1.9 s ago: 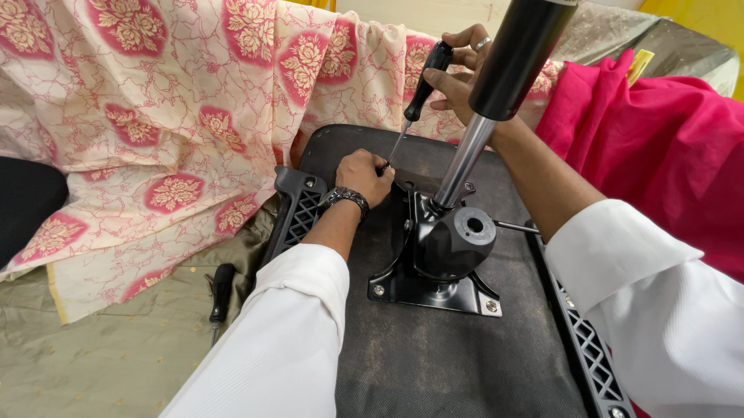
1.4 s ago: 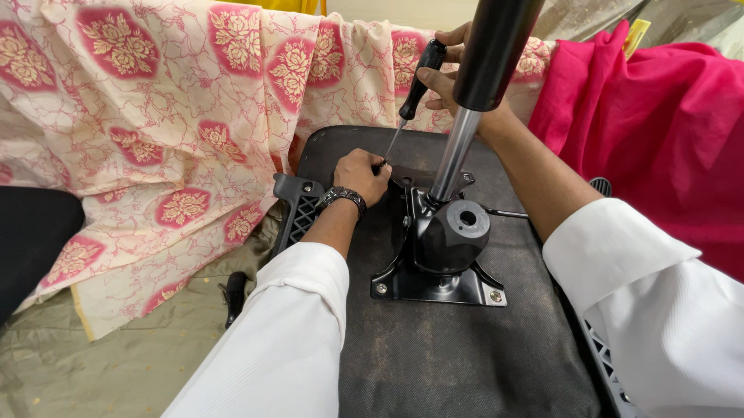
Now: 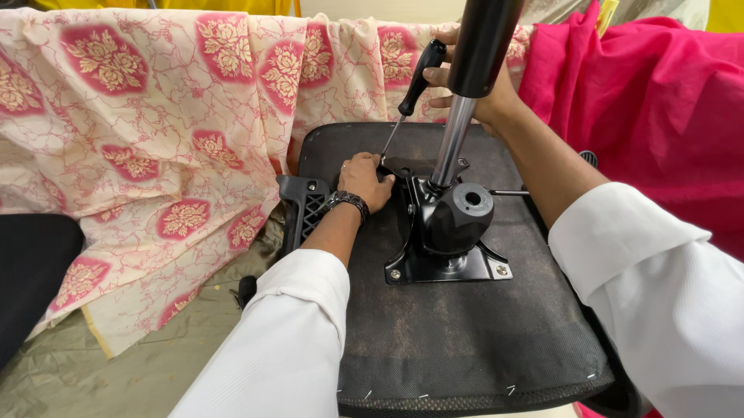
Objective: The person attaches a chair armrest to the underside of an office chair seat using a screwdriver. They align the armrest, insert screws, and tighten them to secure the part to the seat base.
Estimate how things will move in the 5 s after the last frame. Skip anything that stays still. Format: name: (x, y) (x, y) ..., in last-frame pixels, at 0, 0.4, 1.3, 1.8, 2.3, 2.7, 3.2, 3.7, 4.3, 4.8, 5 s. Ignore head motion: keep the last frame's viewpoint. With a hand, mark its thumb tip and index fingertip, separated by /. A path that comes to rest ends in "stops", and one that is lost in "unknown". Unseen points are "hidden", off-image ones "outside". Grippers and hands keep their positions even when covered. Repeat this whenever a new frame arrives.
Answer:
black-handled screwdriver: (416, 86) (422, 89) (412, 90) (393, 87) (390, 85) (395, 87) (395, 86) (390, 78) (396, 69) (376, 58) (388, 55)
left hand: (391, 178)/(378, 157) (391, 187)/(379, 161) (384, 168)/(377, 165) (382, 167)/(375, 165) (382, 164)/(375, 164) (382, 164)/(375, 165) (382, 164)/(376, 166) (401, 107)/(380, 77) (398, 83)/(399, 25) (392, 57)/(381, 26) (393, 58)/(394, 26)
right hand: (428, 78)/(442, 38) (430, 84)/(444, 43) (419, 70)/(435, 40) (392, 66)/(402, 37) (389, 63)/(399, 40) (394, 60)/(406, 39) (393, 58)/(406, 39) (407, 36)/(406, 35) (378, 163)/(378, 147) (376, 165)/(381, 165) (376, 166)/(380, 165)

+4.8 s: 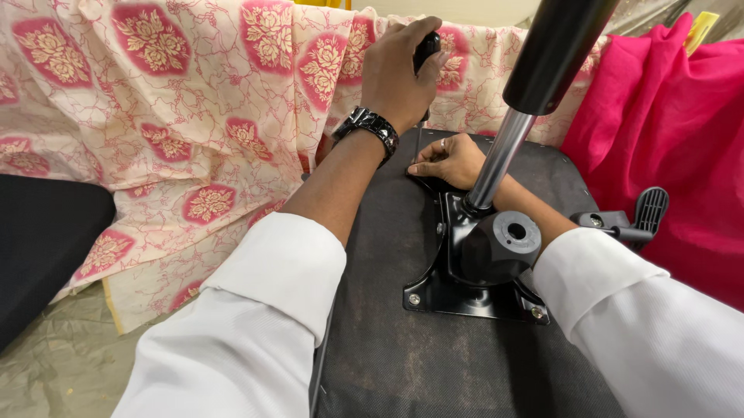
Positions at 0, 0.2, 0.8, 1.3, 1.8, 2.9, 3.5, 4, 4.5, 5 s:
black-handled screwdriver: (425, 56) (440, 53) (429, 56) (432, 62) (443, 69) (433, 65) (425, 59) stops
left hand: (443, 55)/(435, 21) (444, 57)/(450, 21) (452, 46)/(445, 23) (458, 53)/(445, 28) (472, 66)/(460, 35) (459, 61)/(441, 31) (444, 51)/(436, 27) (443, 57)/(430, 29) (444, 56)/(430, 28) (453, 56)/(434, 33)

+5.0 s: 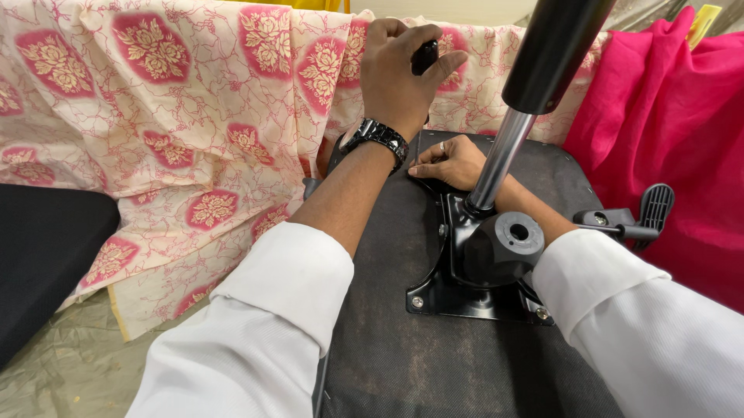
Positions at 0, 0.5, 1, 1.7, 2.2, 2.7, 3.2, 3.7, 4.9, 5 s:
black-handled screwdriver: (423, 62) (423, 62) (411, 58) (425, 62) (432, 73) (428, 64) (434, 72) (432, 63) (433, 49) (433, 48)
left hand: (451, 56)/(431, 34) (454, 55)/(438, 37) (431, 39)/(426, 32) (445, 49)/(438, 29) (460, 53)/(442, 49) (447, 56)/(425, 40) (451, 70)/(435, 46) (445, 66)/(431, 31) (431, 54)/(432, 20) (432, 54)/(432, 20)

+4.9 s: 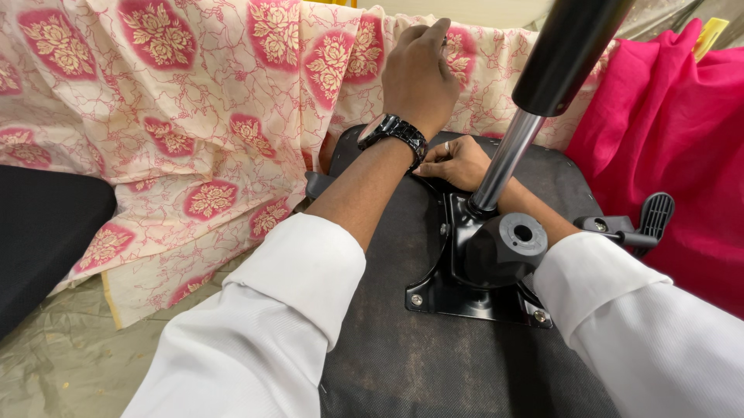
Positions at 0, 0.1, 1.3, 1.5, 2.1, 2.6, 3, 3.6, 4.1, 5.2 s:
black-handled screwdriver: (443, 48) (444, 47) (439, 59) (439, 55) (435, 52) (445, 60) (435, 56) (440, 57) (435, 60) (442, 66)
left hand: (441, 53)/(443, 18) (442, 53)/(444, 18) (456, 52)/(450, 29) (452, 50)/(448, 31) (450, 50)/(443, 27) (465, 65)/(452, 33) (457, 54)/(443, 27) (458, 50)/(452, 26) (449, 55)/(450, 22) (458, 65)/(452, 27)
right hand: (418, 171)/(422, 172) (418, 170)/(421, 172) (419, 170)/(422, 171) (418, 170)/(421, 172) (419, 170)/(420, 170) (419, 170)/(421, 171) (418, 170)/(420, 170) (419, 169)/(420, 169) (422, 157)/(419, 154) (423, 153)/(419, 149)

